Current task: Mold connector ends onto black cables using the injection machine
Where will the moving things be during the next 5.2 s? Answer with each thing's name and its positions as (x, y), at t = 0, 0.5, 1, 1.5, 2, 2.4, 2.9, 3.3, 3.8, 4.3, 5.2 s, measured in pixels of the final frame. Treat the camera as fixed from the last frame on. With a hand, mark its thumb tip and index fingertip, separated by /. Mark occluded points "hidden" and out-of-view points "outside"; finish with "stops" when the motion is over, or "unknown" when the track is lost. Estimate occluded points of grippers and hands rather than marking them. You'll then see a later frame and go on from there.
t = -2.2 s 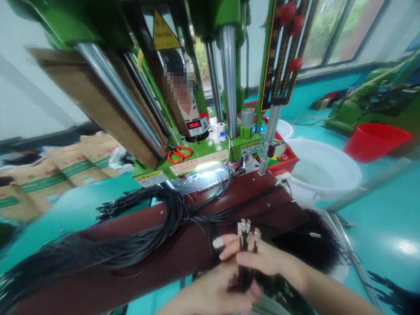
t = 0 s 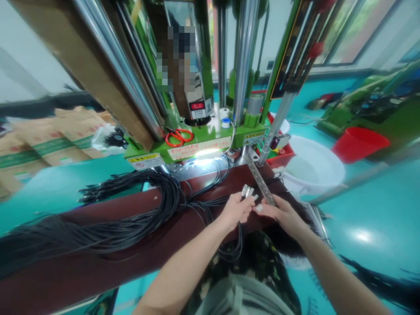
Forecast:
metal connector holder bar: (261, 182) (259, 178) (253, 176) (256, 178) (253, 182) (247, 181) (249, 181) (247, 183) stops
left hand: (257, 195)/(251, 203) (263, 198)/(257, 205) (259, 198)/(256, 203) (245, 187)/(244, 192) (257, 196)/(250, 201) (255, 195)/(249, 201) (247, 188)/(242, 194) (249, 189)/(243, 195) (249, 189)/(242, 196) (249, 189)/(242, 196) (243, 187)/(238, 194)
right hand: (261, 205)/(263, 204) (269, 187)/(259, 191) (262, 191)/(255, 189) (265, 190)/(259, 183) (263, 191)/(257, 185) (259, 193)/(253, 186) stops

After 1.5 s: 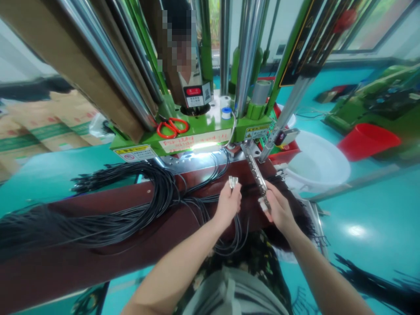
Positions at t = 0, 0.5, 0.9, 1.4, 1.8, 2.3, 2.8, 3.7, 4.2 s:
metal connector holder bar: (257, 176) (254, 180) (247, 179) (249, 179) (247, 181) (247, 181) (246, 181) (247, 182) (244, 184)
left hand: (245, 186)/(243, 191) (257, 196)/(249, 201) (255, 195)/(248, 201) (246, 187)/(241, 192) (249, 188)/(241, 194) (249, 189)/(241, 195) (248, 188)/(241, 195) (242, 186)/(237, 193) (240, 186)/(237, 194)
right hand: (267, 190)/(260, 182) (264, 191)/(257, 183) (259, 193)/(253, 184) (261, 192)/(254, 185) (260, 193)/(253, 186) (260, 194)/(253, 186) (260, 194)/(253, 186) (261, 192)/(254, 187) (259, 197)/(252, 188)

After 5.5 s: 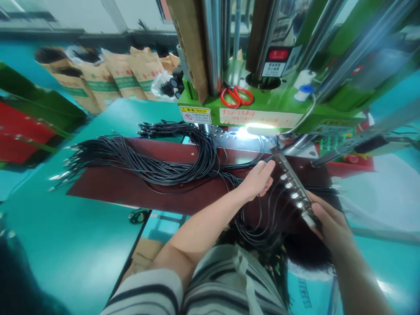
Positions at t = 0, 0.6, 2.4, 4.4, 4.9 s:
black cable bunch with metal plugs: (269, 210) (270, 204) (273, 194) stops
black cable bunch with molded ends: (253, 157) (253, 157) (262, 146) (261, 148) (266, 143)
left hand: (274, 159)/(268, 172) (279, 168)/(268, 176) (263, 134)/(259, 138) (266, 136)/(265, 137) (270, 131)/(267, 134)
right hand: (310, 203)/(302, 192) (308, 204)/(297, 193) (300, 159)/(295, 159) unknown

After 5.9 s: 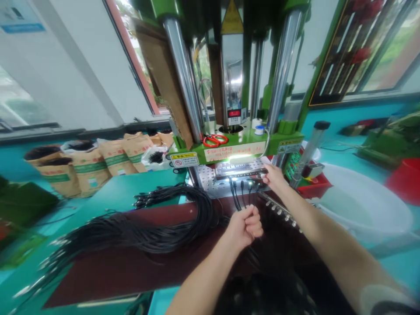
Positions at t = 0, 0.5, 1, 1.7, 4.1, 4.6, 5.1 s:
black cable bunch with metal plugs: (272, 227) (272, 227) (272, 227) (272, 227) (251, 185) (249, 185) (248, 185)
metal connector holder bar: (282, 213) (282, 213) (282, 213) (282, 213) hidden (237, 169) (236, 168)
metal connector holder bar: (241, 173) (236, 180) (262, 183) (265, 192) (263, 190) hidden hidden
black cable bunch with molded ends: (244, 203) (248, 228) (146, 191) (171, 192) hidden hidden hidden
left hand: (256, 203)/(256, 213) (261, 237)/(258, 246) (152, 182)/(155, 186) (177, 184)/(182, 200) (236, 166)/(240, 169) (227, 174)/(225, 171) unknown
right hand: (261, 164)/(262, 167) (260, 173)/(259, 175) (281, 180)/(280, 181) (290, 207)/(288, 205) unknown

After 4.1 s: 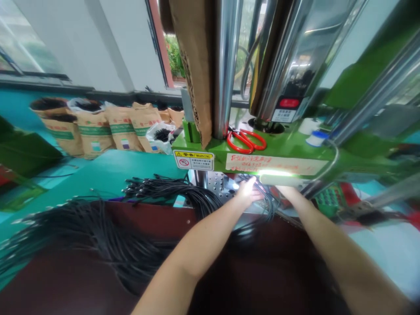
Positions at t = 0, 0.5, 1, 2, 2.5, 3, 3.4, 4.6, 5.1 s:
black cable bunch with metal plugs: (266, 200) (265, 200) (263, 200) (261, 207) (261, 208) (265, 207) (263, 206) (256, 196) (274, 227)
left hand: (256, 176)/(260, 181) (242, 183)/(240, 178) unknown

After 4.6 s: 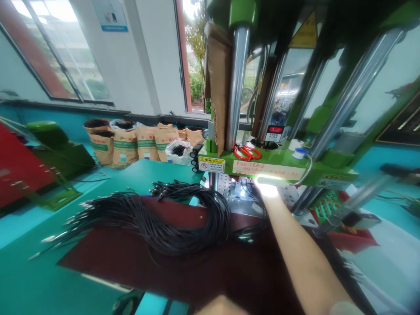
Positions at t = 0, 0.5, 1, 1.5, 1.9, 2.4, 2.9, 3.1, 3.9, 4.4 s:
black cable bunch with metal plugs: (257, 201) (268, 221) stops
black cable bunch with metal plugs: hidden hidden (314, 260) (314, 260) (314, 260) (314, 260) (314, 260) (314, 260) (335, 262) (335, 312)
right hand: (248, 176)/(250, 172) (311, 282)/(296, 271) outside outside outside outside outside outside outside (341, 275)/(328, 254)

